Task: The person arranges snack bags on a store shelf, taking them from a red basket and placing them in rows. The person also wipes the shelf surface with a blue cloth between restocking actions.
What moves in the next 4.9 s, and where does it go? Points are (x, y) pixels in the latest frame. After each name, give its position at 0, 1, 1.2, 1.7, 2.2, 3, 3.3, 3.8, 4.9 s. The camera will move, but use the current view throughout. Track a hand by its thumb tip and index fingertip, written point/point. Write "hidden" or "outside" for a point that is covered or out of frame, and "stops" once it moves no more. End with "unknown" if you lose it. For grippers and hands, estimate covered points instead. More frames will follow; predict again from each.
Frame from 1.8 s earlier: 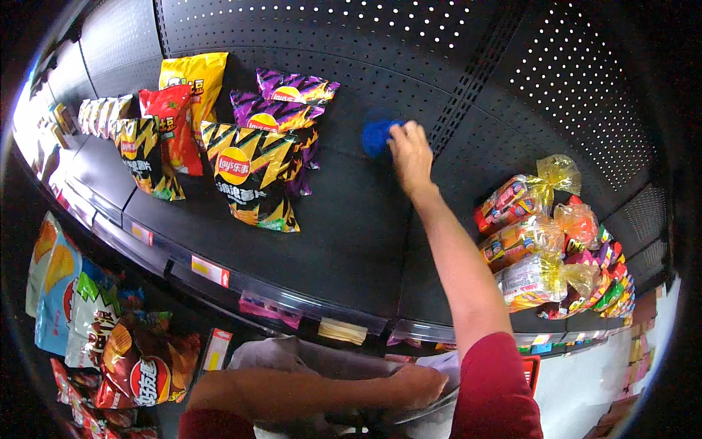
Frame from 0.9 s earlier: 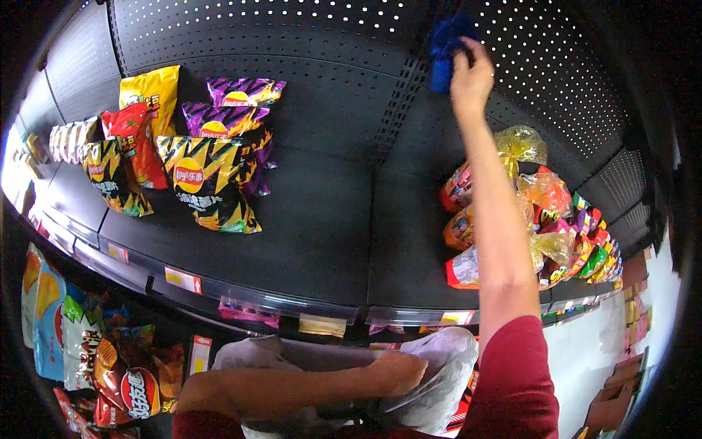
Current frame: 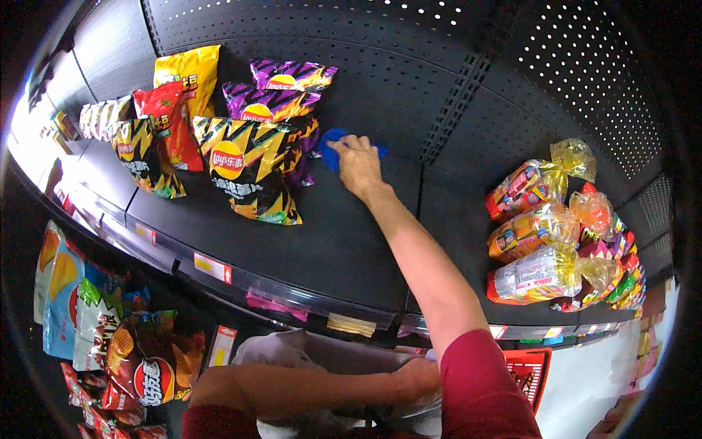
blue cloth: (340, 149) (457, 204) (456, 231) (441, 311) (445, 341) (452, 335) (446, 333) (449, 333) (434, 336)
left hand: (429, 390)/(431, 385) (437, 384)/(431, 380) (440, 386)/(436, 380) (414, 262)/(419, 263) (446, 322)/(442, 316) (434, 317)/(441, 308) (426, 309)/(433, 295) (435, 319)/(435, 303) (426, 333)/(414, 325)
right hand: (348, 159)/(334, 145) (445, 214)/(455, 201) (454, 246)/(456, 232) (465, 307)/(454, 291) (467, 335)/(452, 322) (476, 334)/(473, 318) (478, 330)/(469, 315) (478, 336)/(471, 319) (451, 349)/(460, 330)

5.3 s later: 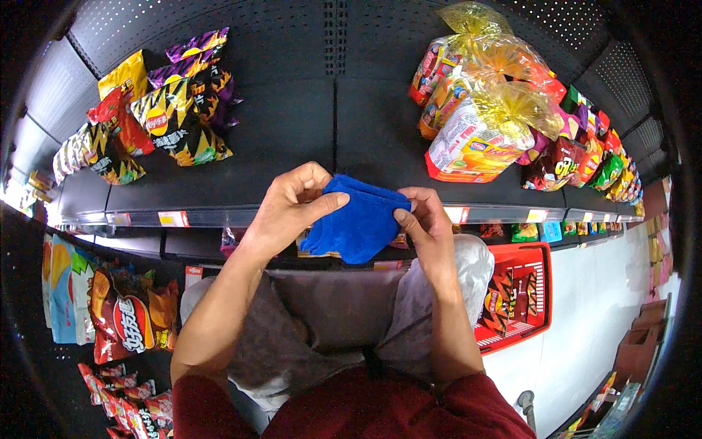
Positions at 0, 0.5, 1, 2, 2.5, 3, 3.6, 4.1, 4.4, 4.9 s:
blue cloth: (355, 219) (329, 189) (329, 178) (334, 168) (341, 199) (372, 222) (359, 216) (321, 291) (366, 280) (554, 289)
left hand: (345, 199)/(333, 198) (317, 153)/(311, 155) (314, 143)/(307, 145) (314, 138)/(301, 144) (311, 155)/(305, 152) (369, 202)/(366, 181) (353, 207)/(364, 195) (352, 257)/(360, 247) (359, 219)/(360, 211) (351, 191)/(355, 197)
right hand: (398, 213)/(403, 197) (350, 242)/(364, 220) (336, 224)/(349, 214) (338, 213)/(358, 204) (385, 209)/(384, 201) (420, 185)/(416, 180) (408, 197)/(401, 186) (348, 272)/(341, 215) (365, 271)/(357, 261) (548, 275)/(546, 265)

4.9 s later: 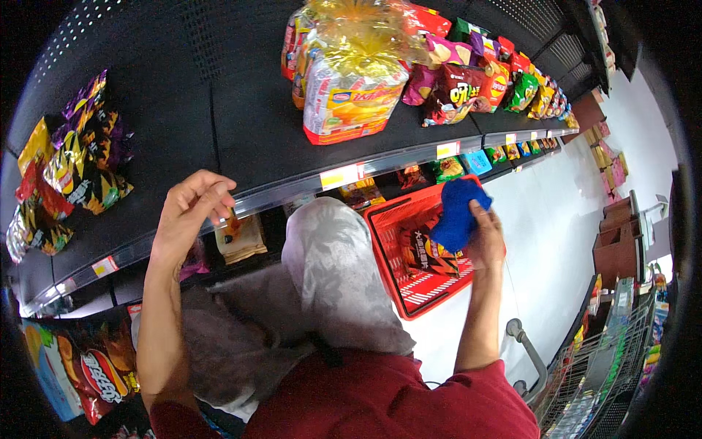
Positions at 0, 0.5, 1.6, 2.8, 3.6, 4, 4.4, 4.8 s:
blue cloth: (458, 213) (380, 213) stops
black and orange Lay's chip bag: (429, 251) (429, 251) (433, 246) (425, 146) (173, 67) (177, 65) (193, 61) (194, 63)
left hand: (225, 185)/(233, 189) (242, 182)/(249, 186) (254, 178)/(260, 183) (203, 138)/(208, 140) (168, 120)/(154, 114) (175, 115)/(163, 113) (182, 112)/(170, 108) (186, 112)/(172, 107)
right hand: (474, 203)/(470, 195) (397, 218)/(394, 211) (453, 249)/(462, 244) (546, 85)/(550, 95) (194, 17)/(196, 13) (207, 20)/outside (228, 95)/(235, 80) (229, 97)/(234, 80)

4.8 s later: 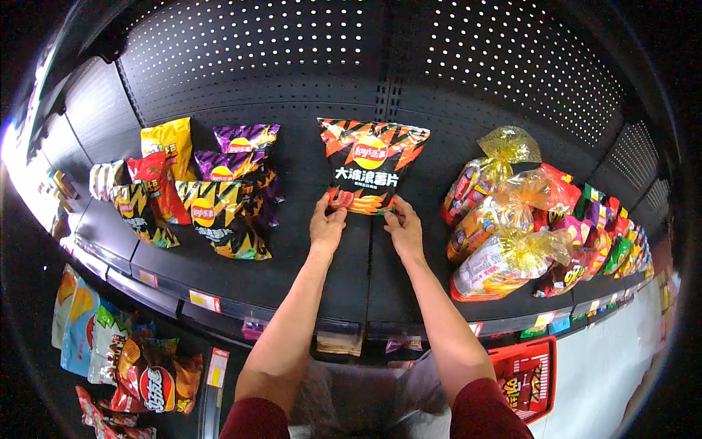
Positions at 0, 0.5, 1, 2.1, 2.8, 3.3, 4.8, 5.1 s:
black and orange Lay's chip bag: (367, 167) (367, 166) (373, 150) stops
dark red potato sticks bag: (518, 392) (518, 392) (518, 392) (511, 385) (532, 329) (373, 209) (367, 189) (366, 192)
left hand: (344, 208)/(329, 193) (333, 212)/(325, 205) (333, 228)/(340, 227) (339, 235)/(346, 233) (340, 237)/(347, 234) (319, 224)/(320, 215) (337, 224)/(325, 214) (336, 230)/(322, 218)
right hand: (387, 213)/(395, 197) (393, 218)/(395, 211) (477, 356)/(466, 363) (513, 399)/(520, 396) (599, 315)/(597, 316) (412, 176)/(416, 173) (382, 241)/(400, 222) (386, 247)/(401, 227)

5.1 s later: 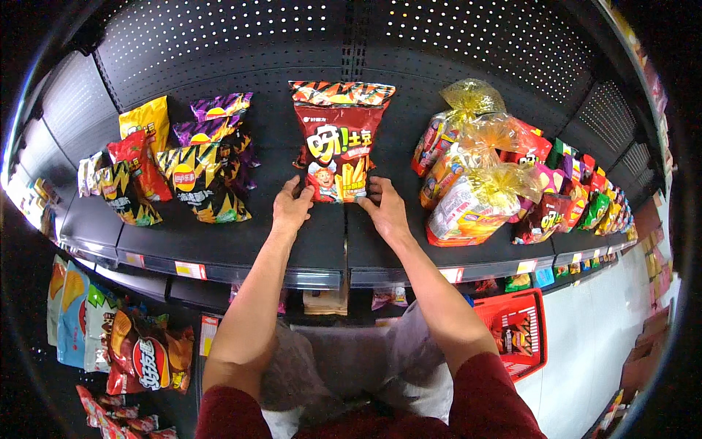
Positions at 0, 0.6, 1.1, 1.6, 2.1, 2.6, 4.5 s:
black and orange Lay's chip bag: (513, 338) (513, 338) (511, 339) (502, 338) (523, 337) (482, 253) (340, 184)
left hand: (312, 188)/(298, 179) (298, 183)/(304, 195) (290, 185)/(295, 201) (277, 193)/(282, 206) (319, 213)/(319, 224) (330, 235)/(331, 234) (335, 217)/(311, 172)
right hand: (362, 200)/(374, 181) (401, 272)/(398, 273) (514, 352)/(527, 346) (513, 345)/(518, 345) (547, 339)/(545, 341) (550, 222)/(550, 226) (348, 226)/(368, 183)

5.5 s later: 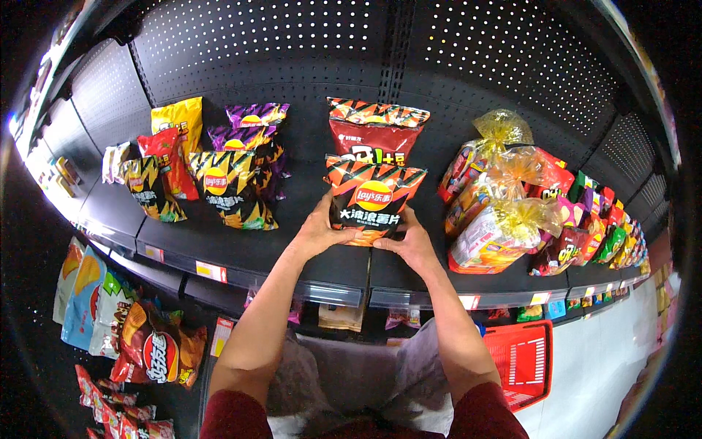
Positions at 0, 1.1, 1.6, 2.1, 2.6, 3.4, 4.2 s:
white and orange bread pack with gold top: (497, 238) (497, 238) (497, 238) (497, 238) (497, 238) (506, 246) (525, 367)
left hand: (359, 234)/(340, 196) (357, 236)/(329, 188) (304, 188)/(287, 179) (278, 186)/(287, 182) (285, 191)/(294, 187) (291, 192)/(298, 188) (299, 198)/(308, 194)
right hand: (374, 246)/(401, 203) (375, 250)/(401, 206) (384, 258)/(409, 219) (468, 273)/(467, 268) (523, 231)/(533, 218) (537, 225)/(542, 206) (545, 365)/(550, 357)

